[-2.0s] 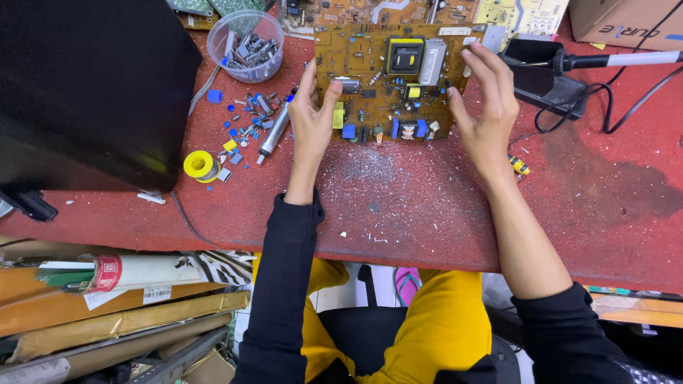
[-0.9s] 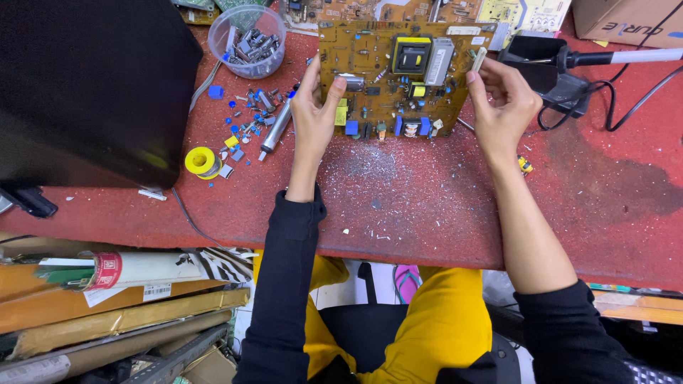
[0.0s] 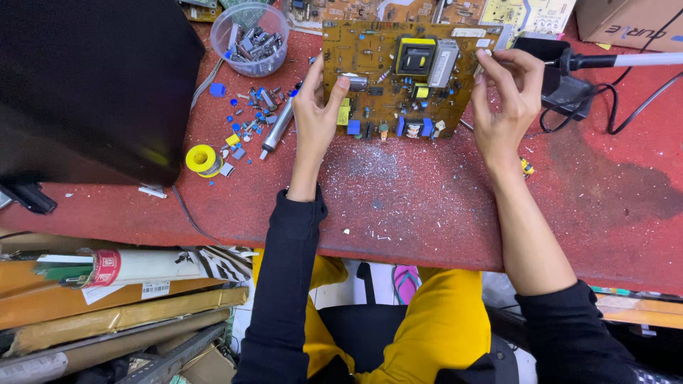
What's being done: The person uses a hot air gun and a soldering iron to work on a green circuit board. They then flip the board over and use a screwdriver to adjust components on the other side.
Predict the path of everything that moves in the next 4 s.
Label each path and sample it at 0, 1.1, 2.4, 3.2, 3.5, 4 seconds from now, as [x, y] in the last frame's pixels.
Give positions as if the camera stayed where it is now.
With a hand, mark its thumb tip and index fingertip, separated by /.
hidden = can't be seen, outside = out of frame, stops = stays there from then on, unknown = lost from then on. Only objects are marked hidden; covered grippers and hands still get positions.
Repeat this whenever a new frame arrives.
brown circuit board with yellow transformers: [403, 80] [404, 80] [418, 107] [418, 117] [405, 123] [401, 88]
left hand: [345, 81]/[321, 54] [343, 80]/[320, 54] [345, 80]/[338, 52] [344, 103]/[357, 78] [429, 189]/[353, 144] [377, 95]/[332, 62]
right hand: [485, 72]/[481, 53] [466, 77]/[490, 46] [504, 102]/[501, 56] [502, 83]/[500, 66] [481, 103]/[485, 89] [482, 105]/[464, 79]

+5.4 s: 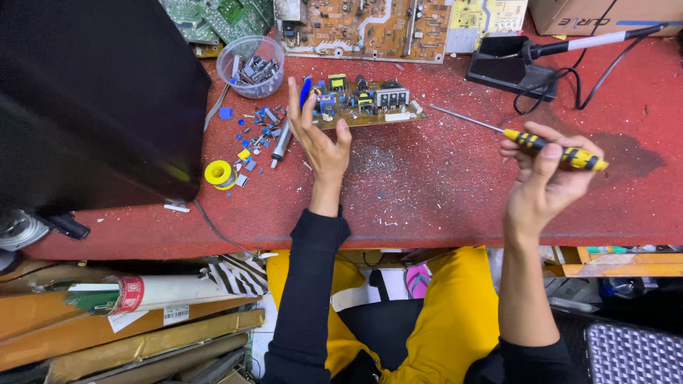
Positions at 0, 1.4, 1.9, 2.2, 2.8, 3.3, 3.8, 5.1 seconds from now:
yellow and black screwdriver: [518, 137] [440, 136] [425, 137] [426, 135] [443, 129] [441, 129] [439, 129] [450, 134]
left hand: [339, 120]/[315, 98] [357, 124]/[316, 97] [357, 125]/[316, 98] [357, 124]/[316, 97] [356, 123]/[319, 97] [372, 125]/[357, 108] [371, 126]/[372, 115] [368, 130]/[370, 121]
right hand: [557, 146]/[568, 146] [453, 145]/[462, 147] [458, 159]/[464, 151] [454, 145]/[479, 144] [473, 148]/[482, 121] [459, 138]/[472, 142] [449, 138]/[466, 144] [461, 144]/[462, 131]

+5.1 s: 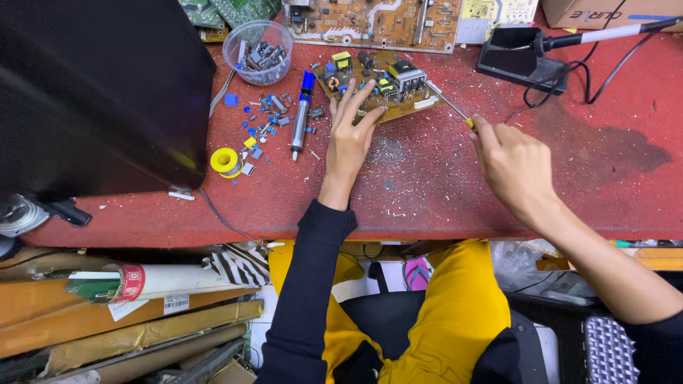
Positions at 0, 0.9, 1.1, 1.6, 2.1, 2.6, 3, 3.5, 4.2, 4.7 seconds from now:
yellow and black screwdriver: [471, 123] [484, 119] [486, 124] [474, 130] [467, 121] [481, 131] [480, 133] [466, 121] [468, 137] [473, 126]
left hand: [380, 119]/[383, 110] [385, 121]/[394, 118] [387, 123]/[397, 121] [383, 124]/[390, 118] [388, 127]/[396, 126] [391, 132]/[397, 129] [391, 134]/[396, 130] [404, 143]/[402, 134] [404, 144]/[400, 132] [431, 110]/[416, 71]
right hand: [476, 135]/[478, 121] [494, 121]/[483, 122] [495, 126]/[487, 127] [462, 145]/[462, 122] [480, 135]/[466, 124] [483, 133]/[468, 120] [480, 131]/[463, 120] [475, 133]/[464, 120] [456, 128]/[451, 117] [462, 122]/[461, 120]

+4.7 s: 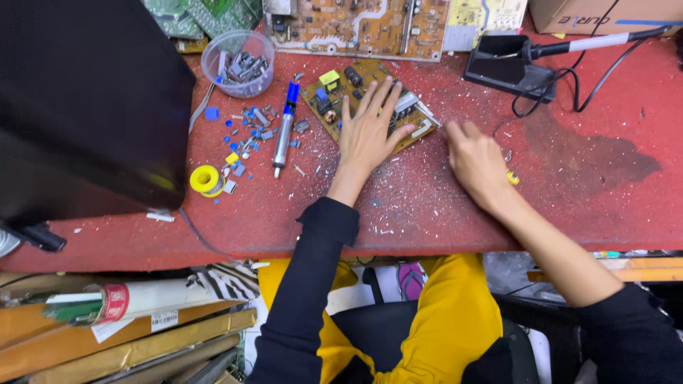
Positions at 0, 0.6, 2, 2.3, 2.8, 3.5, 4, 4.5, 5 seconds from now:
left hand: [416, 124]/[400, 84] [411, 124]/[406, 99] [409, 125]/[403, 96] [407, 122]/[405, 91] [401, 103]/[389, 75] [400, 126]/[394, 95] [396, 128]/[394, 95] [401, 124]/[399, 104] [428, 123]/[435, 119]
right hand: [448, 136]/[448, 133] [445, 133]/[445, 136] [444, 125]/[444, 124] [439, 126]/[434, 126] [444, 130]/[443, 122] [432, 131]/[428, 126] [431, 132]/[429, 127] [431, 132]/[426, 126] [443, 134]/[434, 120]

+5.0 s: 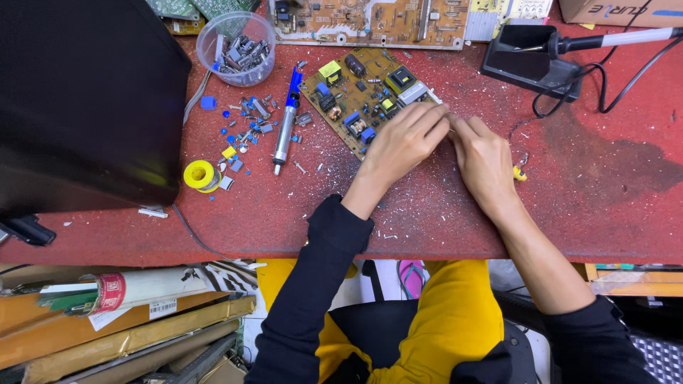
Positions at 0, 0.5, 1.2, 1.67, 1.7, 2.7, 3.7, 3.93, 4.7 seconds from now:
yellow and black screwdriver: [470, 142] [462, 140] [457, 148] [459, 157] [458, 156] [458, 153] [456, 154] [455, 153] [458, 160]
left hand: [441, 125]/[448, 121] [415, 147]/[412, 145] [429, 167]/[416, 149] [426, 166]/[415, 150] [426, 165]/[414, 150] [419, 163]/[422, 153] [421, 167]/[421, 153] [423, 171]/[421, 154] [430, 172]/[421, 151]
right hand: [456, 136]/[447, 121] [457, 142]/[446, 131] [446, 141]/[442, 136] [443, 144]/[438, 137] [441, 144]/[437, 137] [460, 164]/[454, 152] [461, 168]/[456, 157] [456, 163]/[453, 156] [449, 161]/[445, 154]

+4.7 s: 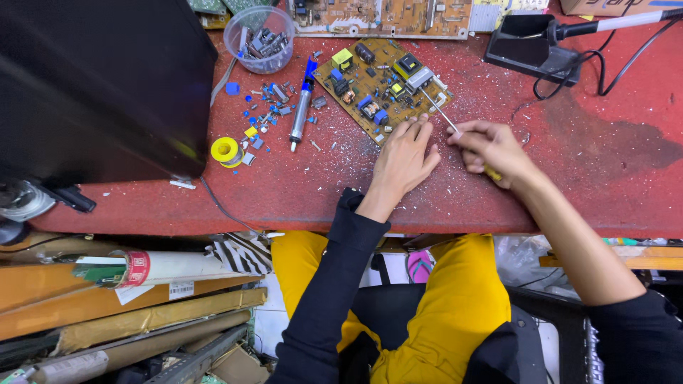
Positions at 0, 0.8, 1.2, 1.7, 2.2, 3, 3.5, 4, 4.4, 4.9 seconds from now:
yellow and black screwdriver: [462, 137] [462, 132] [467, 134] [459, 151] [462, 145] [475, 143] [475, 132] [470, 135] stops
right hand: [454, 136]/[450, 132] [464, 131]/[456, 127] [468, 127]/[458, 123] [457, 163]/[457, 145] [469, 150]/[461, 144] [482, 151]/[474, 141] [478, 142]/[475, 126] [472, 141]/[466, 132] stops

